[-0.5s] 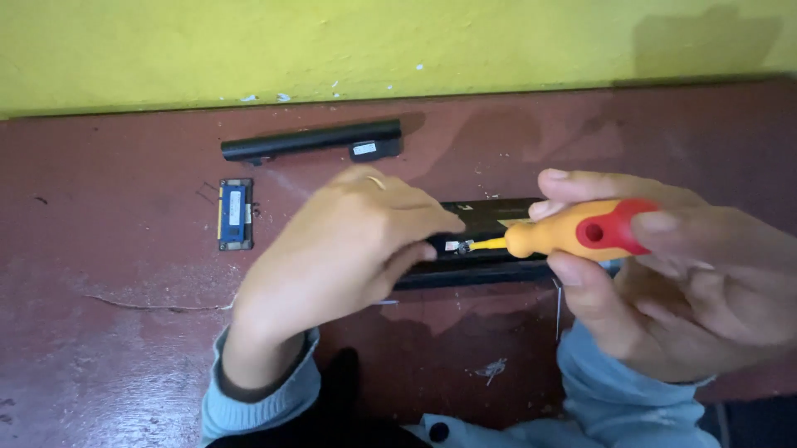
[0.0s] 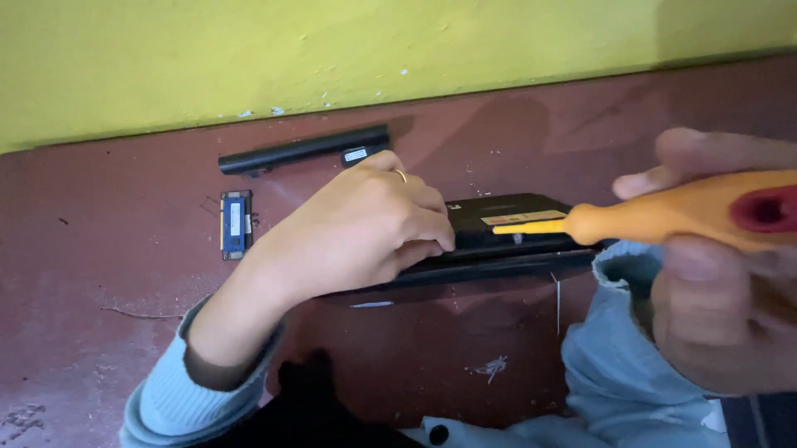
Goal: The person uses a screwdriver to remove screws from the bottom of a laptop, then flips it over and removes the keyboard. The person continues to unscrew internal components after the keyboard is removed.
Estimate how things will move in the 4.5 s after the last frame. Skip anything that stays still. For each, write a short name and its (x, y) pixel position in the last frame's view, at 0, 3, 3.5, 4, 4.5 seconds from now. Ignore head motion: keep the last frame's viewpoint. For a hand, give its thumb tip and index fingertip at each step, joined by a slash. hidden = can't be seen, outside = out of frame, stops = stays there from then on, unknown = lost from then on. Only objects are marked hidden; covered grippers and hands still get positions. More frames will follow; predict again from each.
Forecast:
orange and red screwdriver: (666, 214) (478, 334) (434, 299) (439, 301) (419, 328)
black HP laptop: (479, 239) (448, 239) (449, 243) (445, 239) (442, 236)
left hand: (438, 245)/(444, 254) (386, 317)/(357, 247) (391, 321)/(359, 252) (390, 319)/(358, 250) (386, 314)/(355, 248)
right hand: (678, 266)/(659, 150) (515, 405)/(489, 307) (457, 333)/(459, 310) (461, 334)/(465, 319) (442, 389)/(436, 308)

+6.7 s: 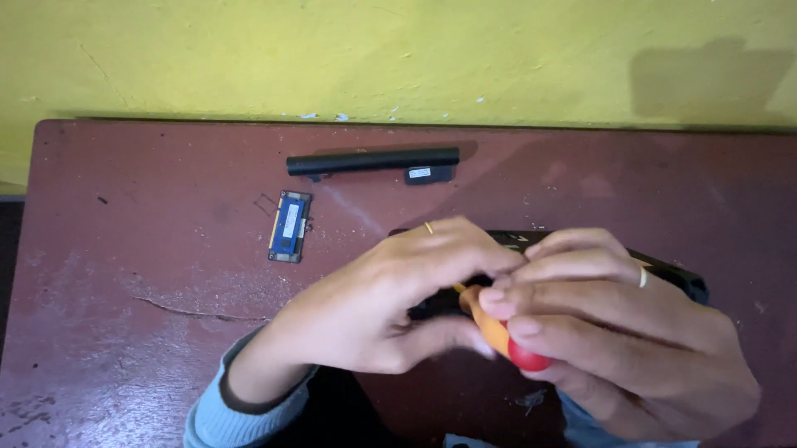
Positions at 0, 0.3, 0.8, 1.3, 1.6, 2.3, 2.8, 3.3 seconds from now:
orange and red screwdriver: (494, 327) (502, 326) (490, 324) (503, 316) (503, 309) (504, 324) (499, 319) (513, 318)
left hand: (495, 350)/(524, 280) (505, 345)/(512, 307) (504, 334)/(484, 291) (498, 358)/(500, 288) (495, 322)/(501, 299) (491, 328)/(497, 292) (503, 331)/(489, 291) (438, 356)/(437, 263)
right hand: (538, 368)/(516, 326) (504, 394)/(502, 339) (543, 387)/(532, 374) (513, 354)/(503, 350) (578, 345)/(518, 329) (533, 417)/(497, 364) (479, 420)/(484, 341) (505, 368)/(517, 328)

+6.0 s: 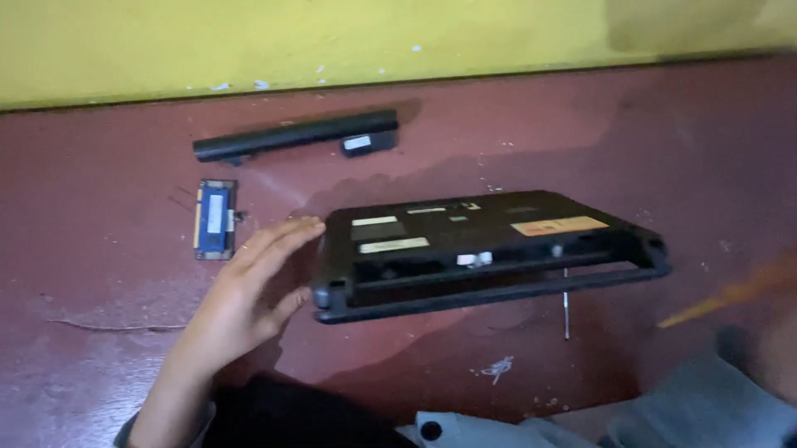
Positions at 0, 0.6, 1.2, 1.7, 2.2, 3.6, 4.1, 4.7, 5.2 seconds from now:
orange and red screwdriver: (745, 290) (579, 248) (571, 250) (564, 252) stops
black HP laptop: (479, 253) (426, 269) (428, 319) (418, 303) (406, 309) (396, 248) (407, 231) stops
left hand: (305, 293)/(320, 229) (328, 285)/(335, 230) (318, 304)/(294, 267) (297, 315)/(283, 317) (351, 331)/(330, 308) (394, 295)/(354, 235) (393, 280)/(355, 236) (366, 266)/(350, 239) (366, 263)/(358, 248)
right hand: (766, 243)/(741, 250) (588, 258)/(581, 224) (581, 284)/(564, 290) (531, 260)/(524, 295) (493, 393)/(496, 330) (465, 189)/(509, 99) (436, 251)/(435, 228) (436, 229)/(439, 236) (439, 243)/(438, 232)

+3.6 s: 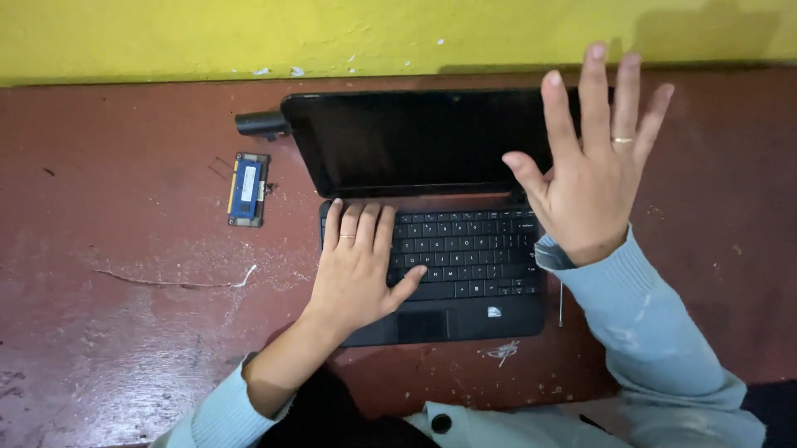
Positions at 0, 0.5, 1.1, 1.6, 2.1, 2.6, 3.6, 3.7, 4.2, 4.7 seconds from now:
black HP laptop: (432, 218) (444, 200) stops
laptop keyboard with silver back: (436, 254) (436, 254) (436, 254) (436, 254) (442, 258) (435, 256) (453, 246) (458, 239) (438, 243) (440, 241)
left hand: (425, 266)/(390, 209) (423, 255)/(390, 213) (401, 237)/(387, 211) (401, 233)/(394, 219) (407, 229)/(390, 217) (402, 217)/(390, 209) (337, 229)/(351, 215) (336, 224)/(350, 210) (325, 219)/(336, 208) (324, 221)/(334, 208)
right hand: (502, 162)/(549, 77) (467, 226)/(468, 205) (469, 206)/(470, 215) (471, 219)/(469, 211) (475, 218)/(482, 216) (468, 211)/(486, 211) (565, 209)/(573, 194) (595, 205)/(587, 189) (515, 316)/(548, 298) (503, 306)/(521, 285)

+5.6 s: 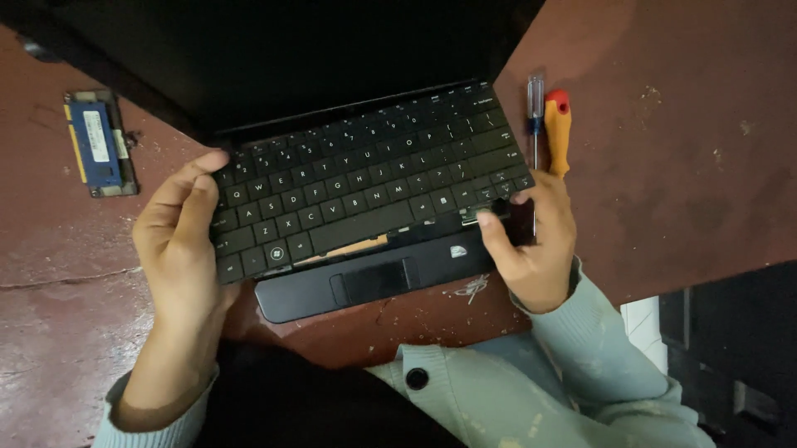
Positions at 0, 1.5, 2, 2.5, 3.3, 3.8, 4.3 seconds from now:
laptop keyboard with silver back: (367, 184) (341, 183) (394, 219) (368, 84) (241, 76) (281, 173) (292, 242)
left hand: (204, 181)/(219, 160) (151, 208)/(164, 185) (224, 236)/(242, 224) (208, 220)/(284, 223) (62, 222)/(108, 242) (88, 221)/(111, 213) (180, 258)/(189, 206)
right hand: (487, 213)/(508, 195) (492, 328)/(441, 292) (549, 204)/(548, 47) (500, 74)/(501, 50) (480, 33)/(480, 45) (488, 167)/(472, 56) (455, 312)/(439, 309)

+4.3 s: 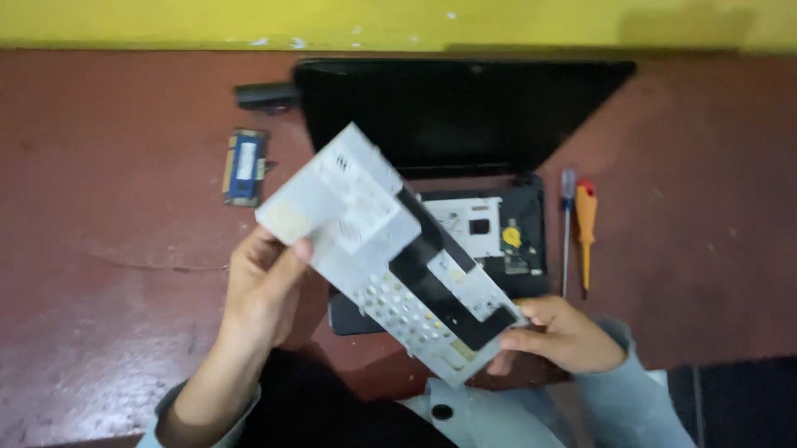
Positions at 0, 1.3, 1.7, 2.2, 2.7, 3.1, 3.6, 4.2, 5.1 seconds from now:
orange and red screwdriver: (587, 231) (587, 231) (587, 231) (587, 231) (566, 213) (570, 218) (570, 218) (571, 212) (623, 206)
laptop keyboard with silver back: (389, 255) (672, 169) (658, 157) (647, 167) (647, 167) (646, 176) (632, 180) (622, 182) (622, 182)
left hand: (315, 249)/(319, 216) (342, 230)/(356, 243) (371, 211)/(372, 205) (363, 226)/(369, 226) (368, 241)/(373, 235) (374, 237)/(377, 232) (388, 249)/(386, 231) (446, 328)/(444, 265) (445, 320)/(447, 260)
right hand: (501, 340)/(484, 340) (623, 240)/(682, 205) (616, 224)/(639, 204) (587, 213)/(590, 192) (567, 213)/(574, 191) (600, 214)/(659, 180) (613, 227)/(643, 192) (566, 229)/(581, 210) (604, 208)/(665, 181)

